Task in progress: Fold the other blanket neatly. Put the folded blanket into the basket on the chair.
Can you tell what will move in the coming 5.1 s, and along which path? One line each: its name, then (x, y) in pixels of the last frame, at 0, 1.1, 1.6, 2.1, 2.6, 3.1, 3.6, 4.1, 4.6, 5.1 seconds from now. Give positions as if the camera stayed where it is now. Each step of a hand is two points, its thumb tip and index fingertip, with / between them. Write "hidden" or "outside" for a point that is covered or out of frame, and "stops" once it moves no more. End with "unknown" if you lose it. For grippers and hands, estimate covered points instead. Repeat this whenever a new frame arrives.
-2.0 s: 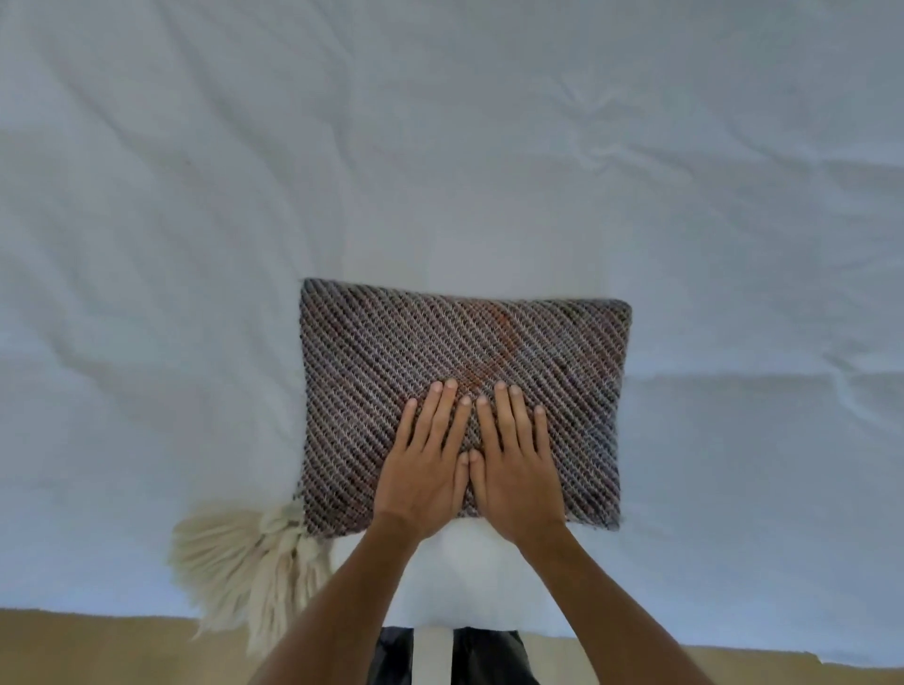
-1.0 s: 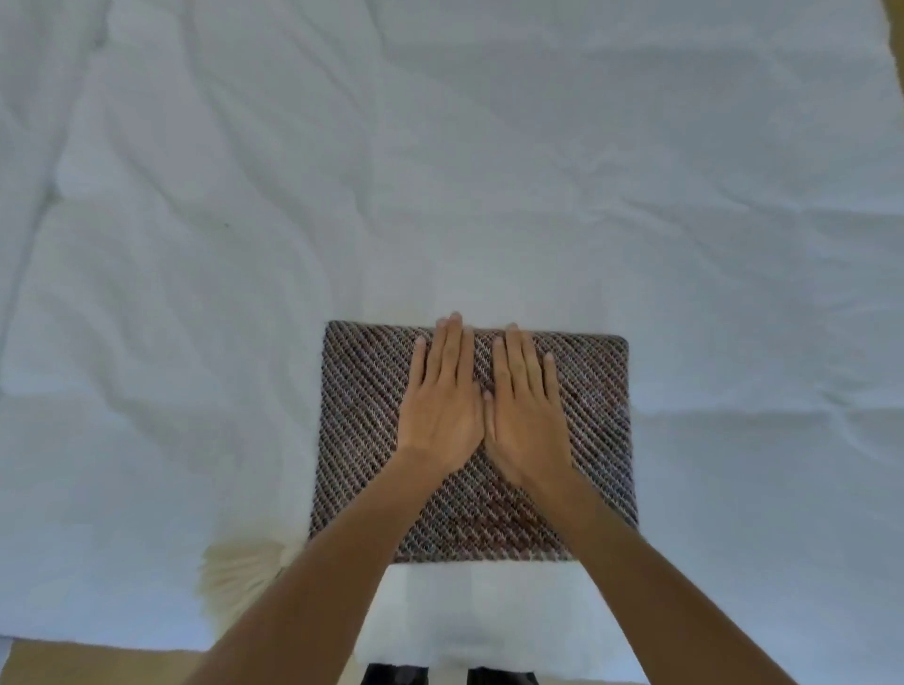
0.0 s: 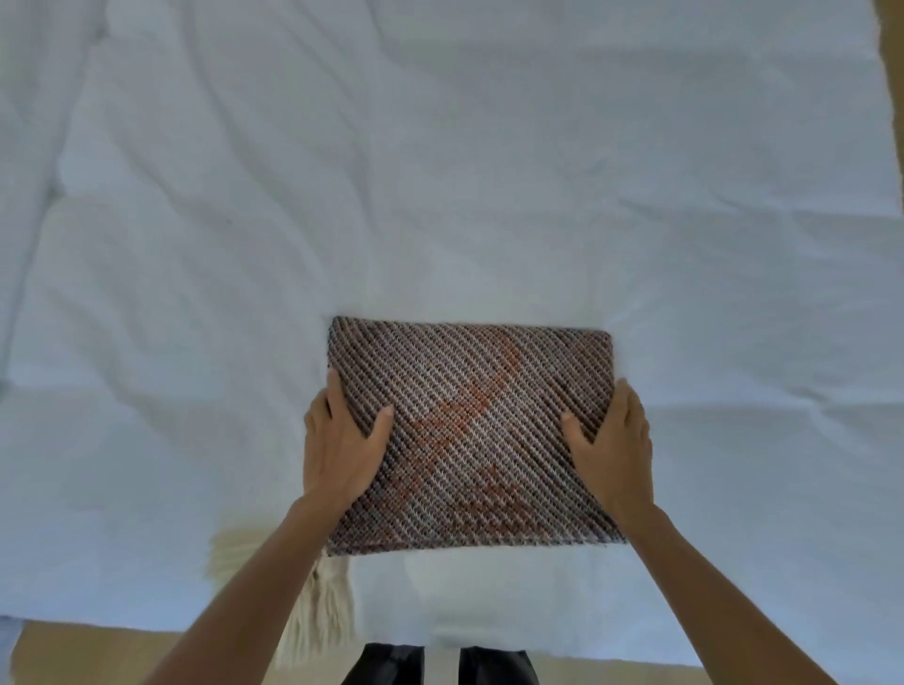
folded gray and rust woven blanket: (473, 435) (499, 466) (610, 543) outside outside outside hidden hidden hidden hidden
left hand: (391, 404)/(333, 363) (394, 459)/(351, 429) (472, 508)/(404, 446) (636, 620)/(588, 487) outside unknown
right hand: (565, 413)/(623, 377) (619, 479)/(635, 453) (825, 615)/(813, 554) outside outside unknown

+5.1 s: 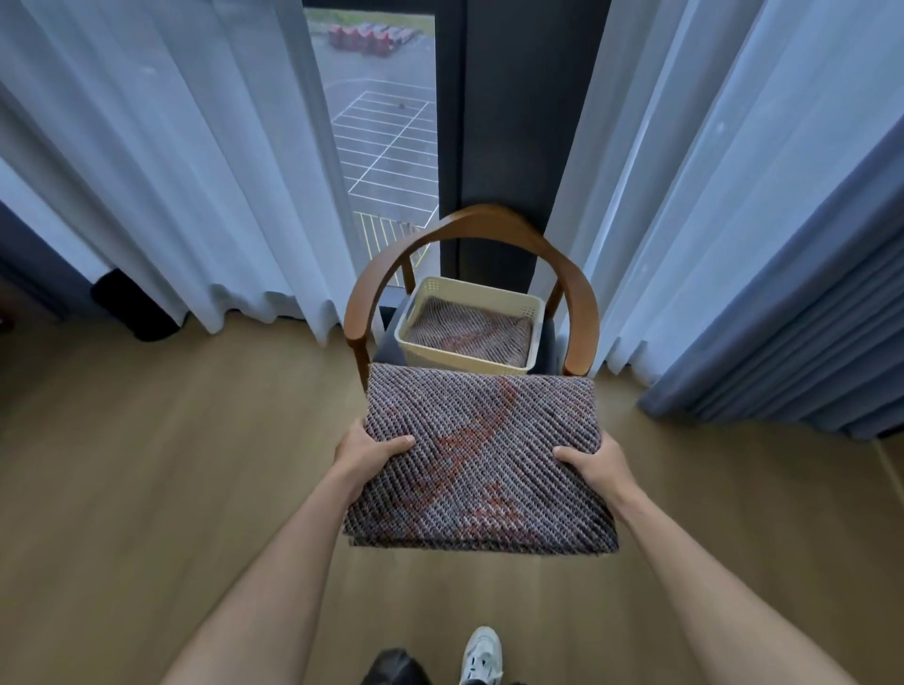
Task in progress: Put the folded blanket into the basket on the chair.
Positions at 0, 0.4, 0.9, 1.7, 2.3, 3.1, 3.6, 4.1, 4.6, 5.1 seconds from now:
folded gray and rust woven blanket: (482, 459) (462, 377) (455, 306) (524, 251) (474, 299) (471, 319) stops
left hand: (418, 438)/(385, 423) (412, 356)/(385, 352) (412, 287)/(394, 286) (484, 241)/(470, 242) (433, 295)/(423, 291) (446, 307)/(442, 305) (454, 326)/(451, 318) (445, 324)/(442, 314) (458, 326)/(457, 310) (463, 322)/(463, 303)
right hand: (548, 453)/(568, 435) (520, 372)/(539, 362) (504, 309)/(524, 305) (567, 255)/(584, 254) (512, 310)/(526, 310) (504, 326)/(512, 311) (495, 322)/(512, 322) (496, 337)/(514, 328) (478, 333)/(493, 318) (471, 327)/(484, 309)

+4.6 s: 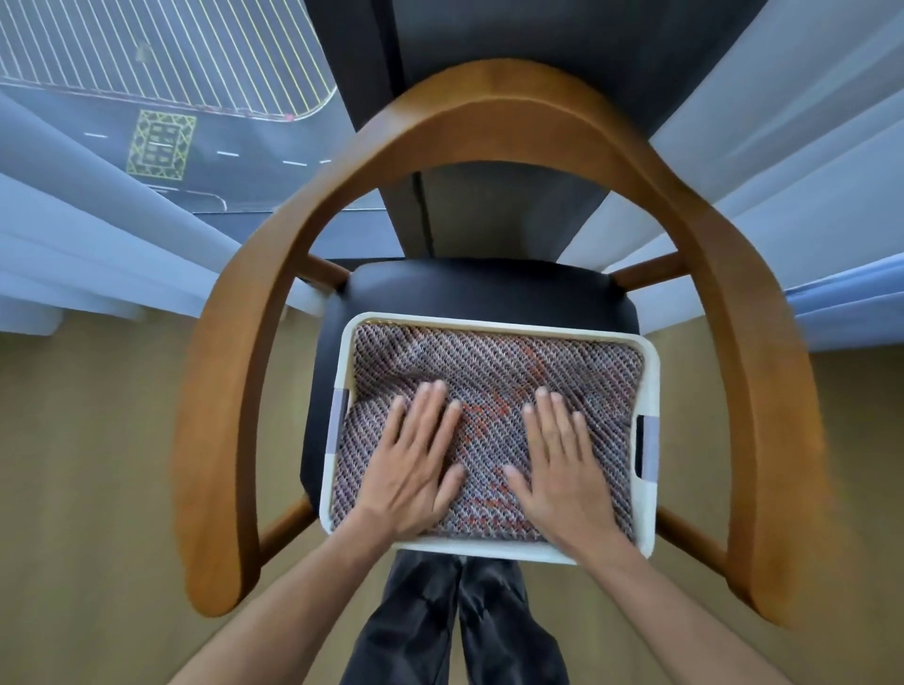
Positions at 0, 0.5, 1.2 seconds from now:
left hand: (462, 460)/(451, 398) (470, 440)/(460, 377) (426, 399)/(401, 355)
right hand: (508, 461)/(536, 403) (490, 440)/(511, 380) (545, 414)/(584, 372)

